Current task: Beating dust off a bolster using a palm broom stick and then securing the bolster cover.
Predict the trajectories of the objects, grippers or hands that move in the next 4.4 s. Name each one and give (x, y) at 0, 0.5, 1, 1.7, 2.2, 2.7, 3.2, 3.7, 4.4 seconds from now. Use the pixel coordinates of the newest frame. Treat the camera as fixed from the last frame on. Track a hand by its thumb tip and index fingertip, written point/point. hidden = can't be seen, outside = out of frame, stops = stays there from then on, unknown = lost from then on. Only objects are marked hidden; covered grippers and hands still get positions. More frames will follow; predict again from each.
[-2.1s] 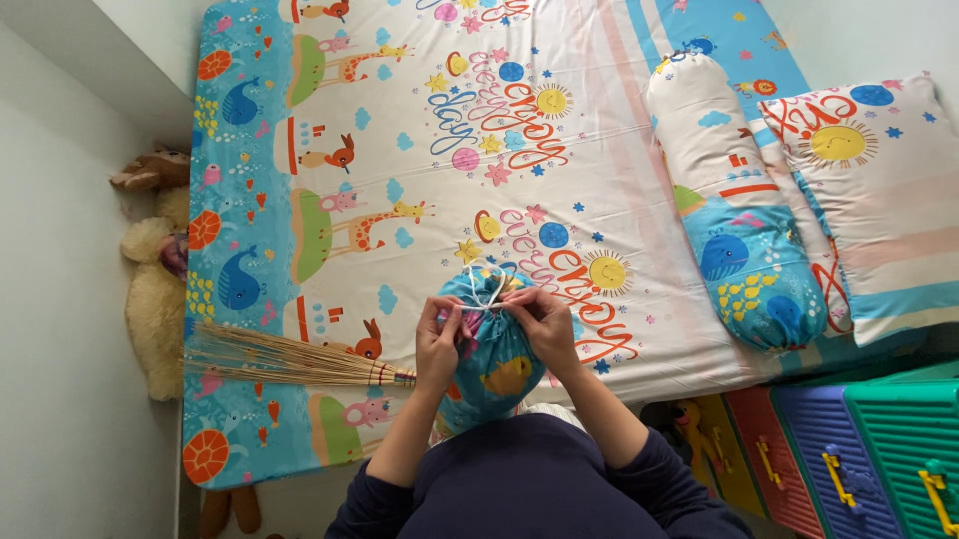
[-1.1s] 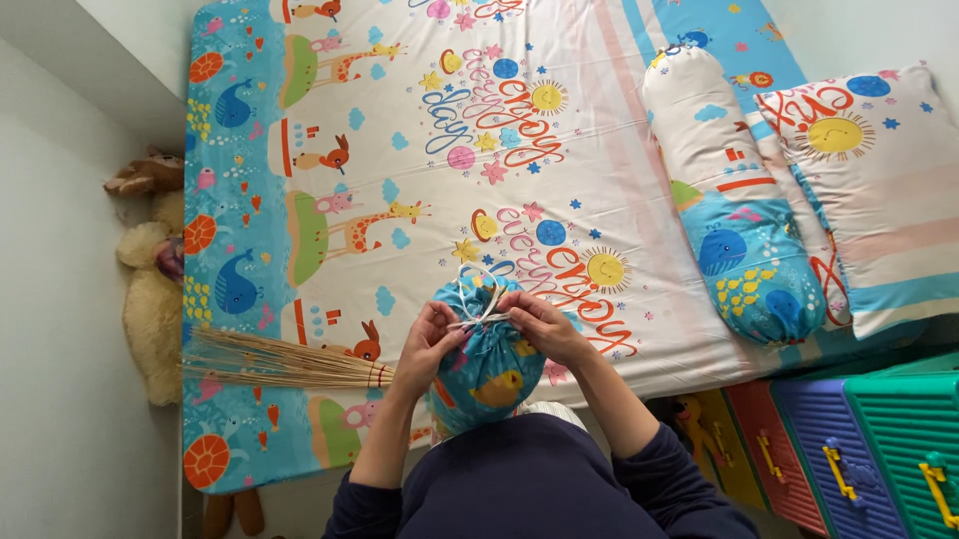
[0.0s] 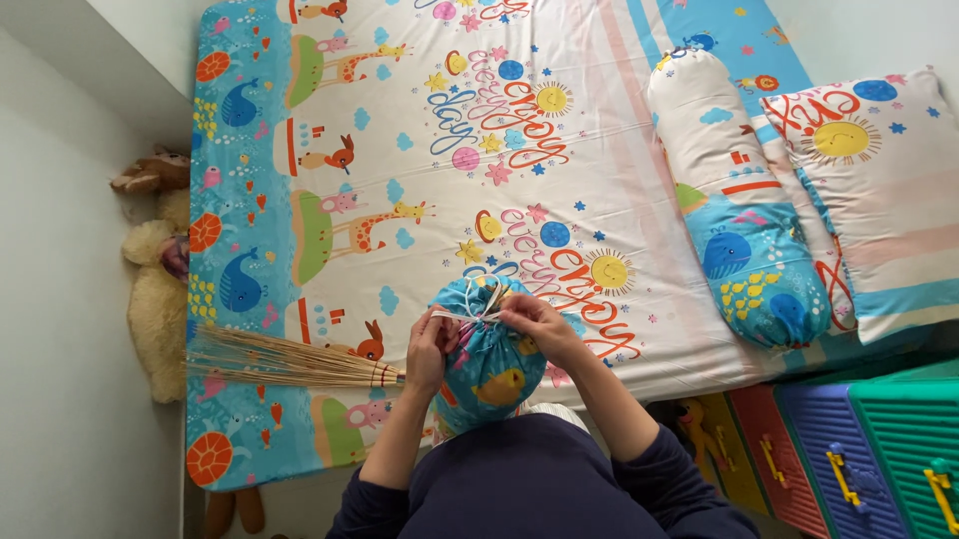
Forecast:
left hand: (440, 310)/(444, 329) (443, 303)/(446, 324) (461, 327)/(454, 338) (426, 304)/(440, 329) (413, 302)/(426, 331) (379, 298)/(392, 326) (375, 292)/(390, 322) (401, 297)/(417, 327) (429, 292)/(444, 313)
right hand: (502, 318)/(502, 319) (507, 312)/(507, 315) (510, 316)/(514, 320) (520, 311)/(521, 320) (545, 293)/(537, 304) (547, 303)/(538, 317) (519, 318)/(516, 328) (525, 295)/(517, 303) (521, 303)/(519, 315)

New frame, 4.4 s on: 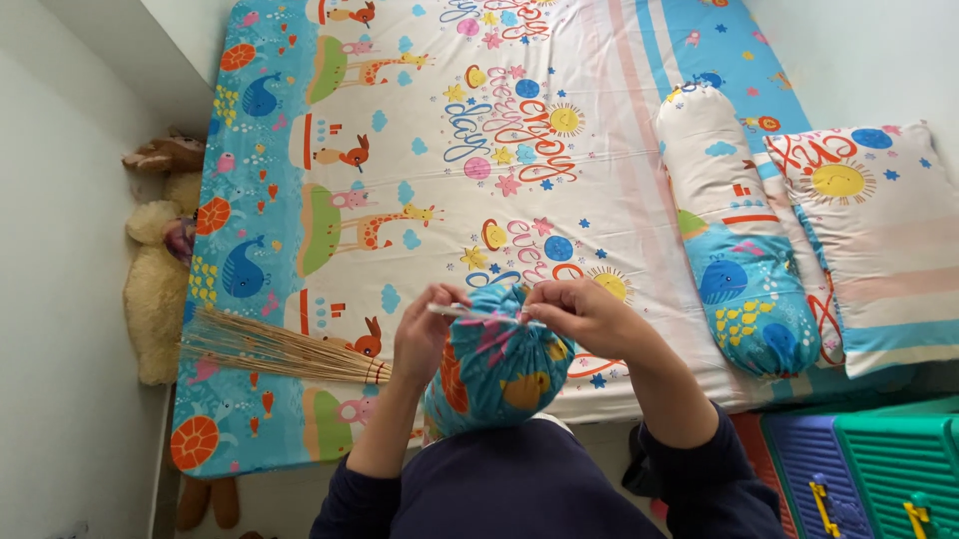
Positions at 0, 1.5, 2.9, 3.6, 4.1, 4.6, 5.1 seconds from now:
blue and white cartoon-print bolster: (498, 368) (505, 356) (502, 356) (497, 356) (494, 354) (491, 349) (491, 347)
left hand: (440, 295)/(453, 316) (526, 301)/(525, 291) (522, 300)/(511, 286) (510, 301)/(502, 299) (480, 305)/(473, 303) (437, 292)/(442, 302) (483, 303)/(462, 310)
right hand: (531, 311)/(528, 322) (549, 262)/(540, 270) (517, 264)/(502, 246) (517, 266)/(504, 250) (527, 272)/(506, 275) (553, 265)/(538, 273) (537, 264)/(517, 258)

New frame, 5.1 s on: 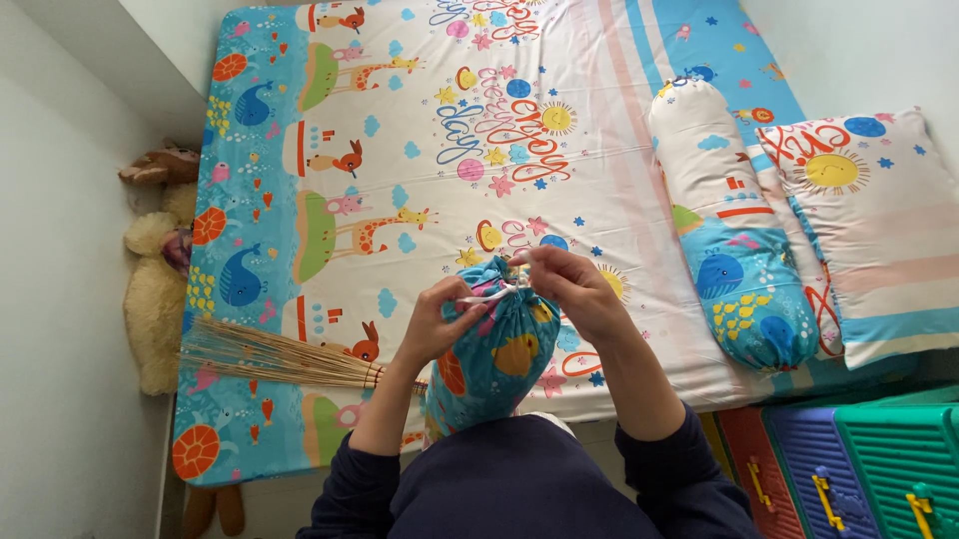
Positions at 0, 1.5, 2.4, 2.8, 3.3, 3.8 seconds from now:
blue and white cartoon-print bolster: (489, 350) (489, 343) (487, 328) (489, 341) (504, 359) (496, 358)
left hand: (480, 307)/(460, 314) (477, 290)/(471, 288) (466, 225)/(465, 241) (500, 251)/(495, 220) (530, 318)/(523, 309) (512, 301)/(520, 311)
right hand: (534, 267)/(514, 262) (546, 271)/(533, 275) (559, 227)/(550, 227) (521, 197)/(522, 201) (427, 125)/(453, 139) (486, 223)/(513, 211)

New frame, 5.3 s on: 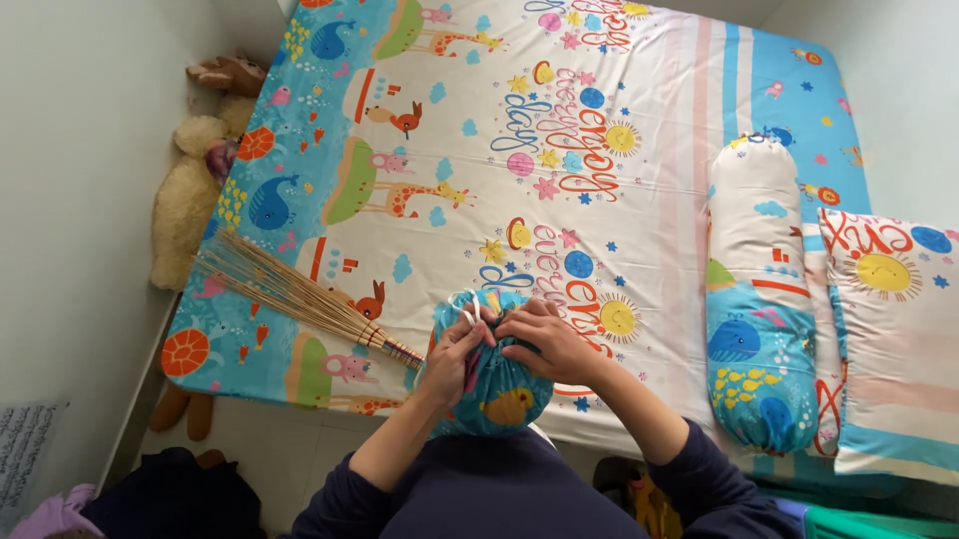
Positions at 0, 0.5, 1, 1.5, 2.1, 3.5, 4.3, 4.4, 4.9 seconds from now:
left hand: (479, 322)/(492, 332) (479, 325)/(488, 341) (496, 319)/(511, 307) (492, 305)/(504, 289) (512, 308)/(515, 304) (521, 330)/(523, 323) stops
right hand: (504, 355)/(499, 341) (514, 353)/(511, 341) (496, 331)/(494, 322) (508, 317)/(502, 314) (506, 324)/(502, 314) (524, 324)/(523, 323) (530, 331)/(534, 331) stops

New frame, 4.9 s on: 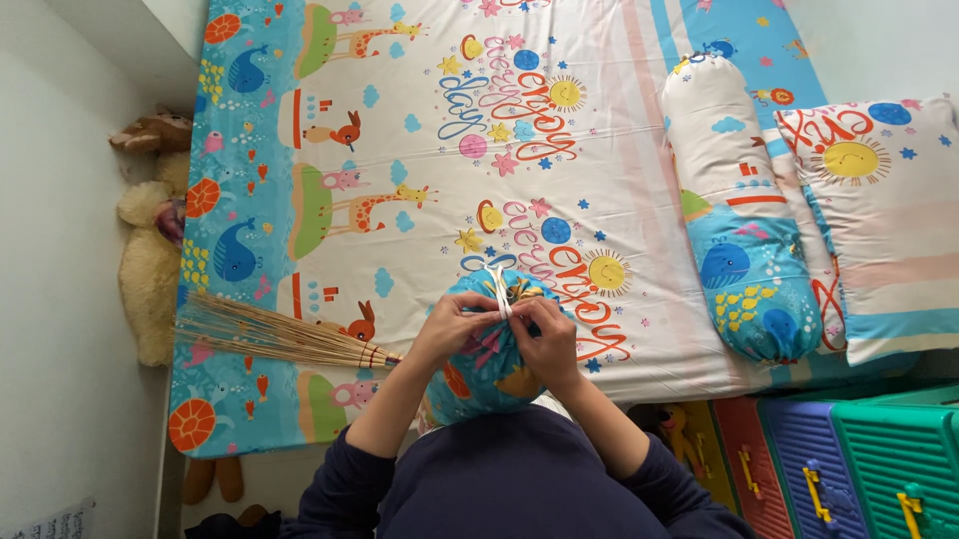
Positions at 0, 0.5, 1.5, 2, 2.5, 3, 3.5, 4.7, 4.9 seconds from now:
blue and white cartoon-print bolster: (489, 356) (486, 356) (484, 354) (483, 351) (486, 348) (478, 338) (476, 337) (466, 336) (468, 333)
left hand: (498, 313)/(502, 309) (496, 310)/(491, 312) (495, 307)/(492, 307) (481, 285)/(481, 284) (466, 286)/(461, 277) (455, 291)/(448, 290) (421, 262)/(425, 261) (411, 267)/(394, 247) (443, 248)/(430, 203)
right hand: (510, 313)/(516, 311) (505, 315)/(509, 315) (505, 312)/(511, 309) (513, 299)/(517, 300) (541, 290)/(538, 286) (539, 305)/(535, 313) (553, 296)/(536, 306) (499, 319)/(480, 302) (485, 332)/(458, 319)

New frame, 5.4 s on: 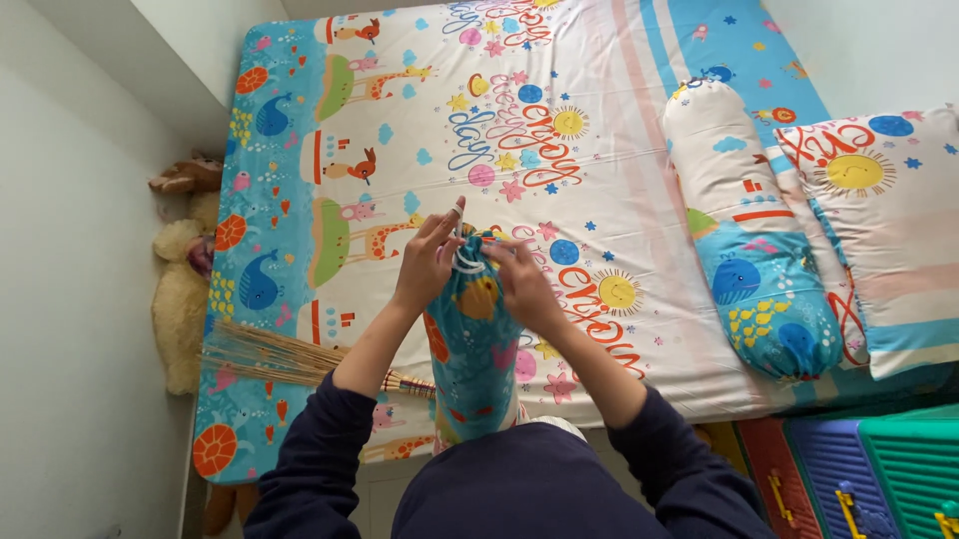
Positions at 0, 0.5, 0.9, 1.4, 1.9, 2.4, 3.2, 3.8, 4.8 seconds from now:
blue and white cartoon-print bolster: (474, 340) (480, 368) (505, 402) (541, 451) (553, 439) (536, 422) (573, 411) (569, 406) (557, 400)
left hand: (459, 240)/(462, 195) (462, 261)/(464, 224) (518, 327)/(532, 279) (586, 400)/(614, 349) (569, 369)/(594, 324) (561, 357)/(568, 295) (572, 350)/(583, 336) (549, 398)/(535, 394) (456, 390)/(452, 400)
right hand: (497, 276)/(480, 257) (483, 317)/(475, 282) (555, 385)/(539, 355) (586, 474)/(590, 458) (556, 434)/(551, 428) (531, 407)/(539, 419) (565, 339)/(547, 321) (580, 313)/(570, 335) (620, 317)/(622, 343)

